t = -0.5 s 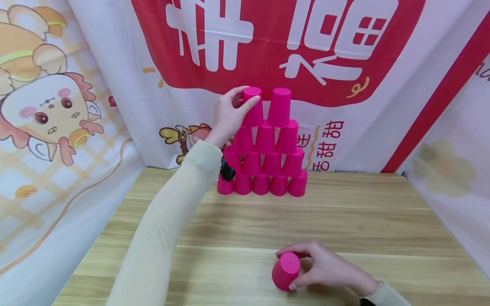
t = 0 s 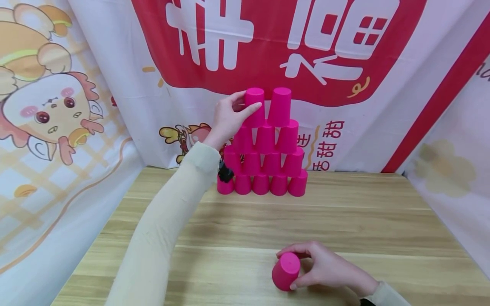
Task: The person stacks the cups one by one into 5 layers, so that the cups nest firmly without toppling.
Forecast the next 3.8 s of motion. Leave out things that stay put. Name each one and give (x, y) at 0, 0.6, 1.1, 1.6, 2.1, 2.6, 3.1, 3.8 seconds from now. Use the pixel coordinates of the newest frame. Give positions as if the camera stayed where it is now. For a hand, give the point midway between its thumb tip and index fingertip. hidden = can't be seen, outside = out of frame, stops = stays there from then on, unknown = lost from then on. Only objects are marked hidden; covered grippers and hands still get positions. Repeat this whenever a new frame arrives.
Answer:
pink plastic cup: (285, 272) (288, 246) (295, 204) (303, 155) (306, 97) (289, 70) (282, 67) (270, 72)
right hand: (279, 266) (282, 242) (290, 200) (299, 152) (302, 94) (287, 63) (280, 60) (269, 66)

